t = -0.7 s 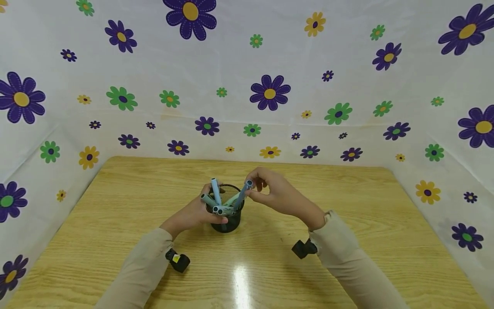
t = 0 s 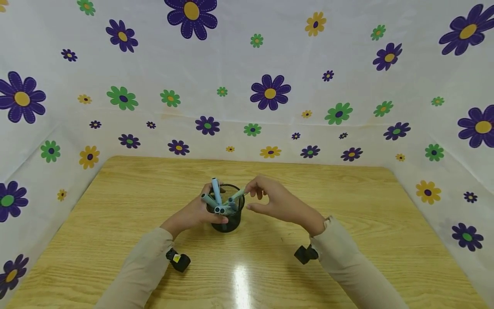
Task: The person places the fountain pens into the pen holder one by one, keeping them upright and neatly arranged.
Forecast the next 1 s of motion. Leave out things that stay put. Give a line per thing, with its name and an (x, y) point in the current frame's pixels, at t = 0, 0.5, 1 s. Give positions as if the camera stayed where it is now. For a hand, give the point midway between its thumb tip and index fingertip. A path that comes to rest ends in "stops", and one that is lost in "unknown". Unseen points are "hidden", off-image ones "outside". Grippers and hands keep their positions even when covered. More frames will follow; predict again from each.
right hand: (248, 199) (265, 205) (269, 210)

